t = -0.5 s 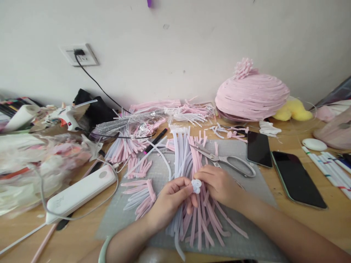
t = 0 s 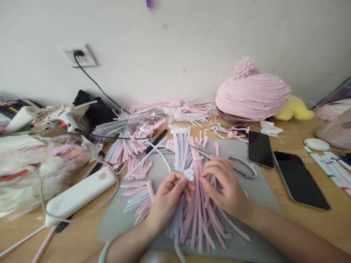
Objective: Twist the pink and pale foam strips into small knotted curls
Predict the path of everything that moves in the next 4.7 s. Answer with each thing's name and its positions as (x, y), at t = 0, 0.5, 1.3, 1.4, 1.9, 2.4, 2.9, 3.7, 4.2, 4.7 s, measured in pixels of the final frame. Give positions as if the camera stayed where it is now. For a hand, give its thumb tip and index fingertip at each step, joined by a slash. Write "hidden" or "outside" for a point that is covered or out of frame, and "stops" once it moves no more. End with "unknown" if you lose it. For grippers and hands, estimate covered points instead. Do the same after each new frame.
pale knotted curl: (189, 175) (193, 183) (192, 183) (192, 182) (194, 179) (192, 184) (192, 186) (194, 184) (192, 182) (192, 180)
left hand: (188, 177)/(188, 185) (189, 180)/(189, 183) (194, 182)/(192, 189) (194, 182)/(192, 190) (193, 182)/(193, 188) (192, 185)/(192, 192) (189, 179)/(188, 186) (191, 178)/(191, 192) (193, 181)/(191, 189) (192, 182)/(190, 186)
right hand: (202, 179)/(200, 178) (195, 186)/(200, 194) (196, 184)/(197, 187) (196, 183)/(198, 187) (196, 179)/(198, 182) (195, 182)/(197, 186) (194, 184)/(198, 189) (197, 181)/(198, 185) stops

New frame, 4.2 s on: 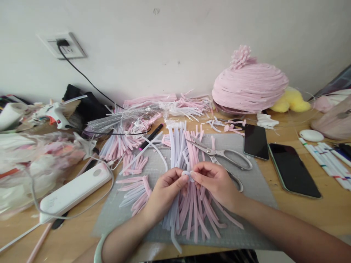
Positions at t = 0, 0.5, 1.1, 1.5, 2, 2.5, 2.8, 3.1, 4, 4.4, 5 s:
pale knotted curl: (187, 175) (186, 174) (187, 173) (185, 169) (188, 176) (188, 182) (187, 183) (181, 174) (180, 167) stops
left hand: (187, 175)/(186, 182) (186, 176)/(185, 180) (185, 175)/(187, 182) (186, 172)/(191, 185) (182, 174)/(184, 174) (192, 181)/(189, 180) (190, 181)/(186, 182) (183, 172)/(181, 173) (178, 169)/(183, 162) stops
right hand: (191, 174)/(193, 177) (190, 173)/(192, 177) (191, 173)/(189, 173) (196, 165)/(188, 160) (195, 174)/(184, 175) (197, 174)/(187, 179) (196, 174)/(188, 179) (230, 133)/(224, 132) (232, 125)/(224, 124) stops

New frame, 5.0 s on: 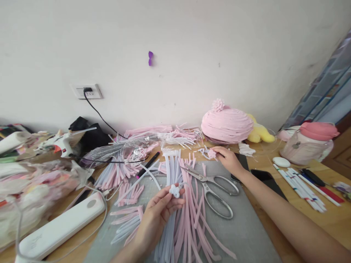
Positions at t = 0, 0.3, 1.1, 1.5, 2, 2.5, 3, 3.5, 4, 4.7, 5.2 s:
bundle of pale foam strips: (173, 178) (173, 178) (173, 178) (168, 211) (166, 215) (164, 218) (165, 218) (165, 226) (162, 238) (165, 232) (165, 231)
pale foam strip: hidden hidden hidden hidden hidden hidden (154, 176) (150, 185) (149, 182) (141, 175) (147, 170)
left hand: (173, 194)/(177, 188) (174, 194)/(177, 188) (168, 190)/(166, 186) (168, 195)/(168, 200) (168, 190)/(165, 194) (167, 194)/(168, 196) (156, 175)/(160, 178) (171, 186)/(167, 191) (165, 181)/(165, 191) (138, 182)/(139, 182) (157, 179)/(158, 182)
right hand: (217, 154)/(210, 152) (217, 155)/(211, 153) (209, 161)/(208, 163) (176, 182)/(176, 184) (168, 185)/(169, 191) (165, 189)/(168, 193) (181, 172)/(181, 172) (170, 181)/(172, 188) (174, 180)/(171, 175) (180, 175)/(172, 173) (177, 175)/(175, 181)

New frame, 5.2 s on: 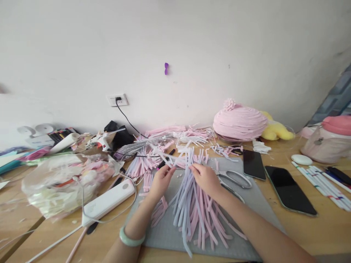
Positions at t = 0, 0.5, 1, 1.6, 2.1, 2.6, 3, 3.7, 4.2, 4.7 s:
pale foam strip: (167, 161) (175, 167) (175, 168) (174, 168) (189, 190) (184, 179) (179, 174) (182, 179) (181, 175) (188, 187)
pale foam strip: hidden (225, 156) (180, 155) (179, 155) (183, 180) (186, 176) (189, 165) (190, 175) (193, 170) (192, 179)
left hand: (175, 168)/(176, 172) (174, 171)/(178, 169) (176, 167)/(181, 166) (176, 168)/(175, 169) (189, 193)/(186, 193) (186, 184)/(186, 183) (181, 175)/(180, 172) (183, 184)/(186, 182) (184, 178)/(185, 176) (185, 190)/(192, 190)
right hand: (191, 166)/(190, 172) (223, 144)/(217, 144) (187, 173)/(188, 179) (187, 175)/(189, 181) (191, 180)/(190, 183) (192, 182)/(191, 188) (189, 178)/(186, 184) (194, 179)/(194, 186) (190, 182)/(190, 189) (197, 180)/(197, 184)

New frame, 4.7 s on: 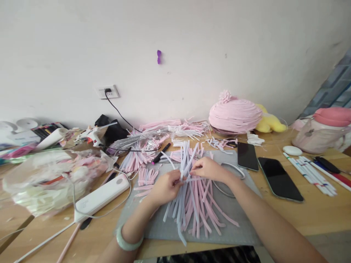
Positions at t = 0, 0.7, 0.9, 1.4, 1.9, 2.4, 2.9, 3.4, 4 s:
pale foam strip: (183, 180) (174, 168) (185, 178) (179, 172) (178, 170) (183, 177) (171, 167) (185, 183) (181, 173)
pale foam strip: (187, 172) (185, 163) (188, 171) (187, 166) (187, 166) (189, 171) (183, 160) (191, 180) (187, 167)
left hand: (181, 183)/(187, 183) (175, 169)/(177, 166) (183, 180)/(188, 177) (175, 175)/(182, 171) (178, 172)/(181, 169) (181, 184)/(186, 187) (173, 167)/(175, 164) (182, 187)/(186, 187) (179, 177)/(180, 179)
right hand: (192, 173)/(192, 176) (188, 167)/(186, 172) (192, 169)/(192, 173) (189, 169)/(189, 173) (190, 167)/(189, 170) (193, 171)/(192, 173) (189, 165)/(185, 169) (197, 173)/(196, 175) (190, 161)/(190, 162)

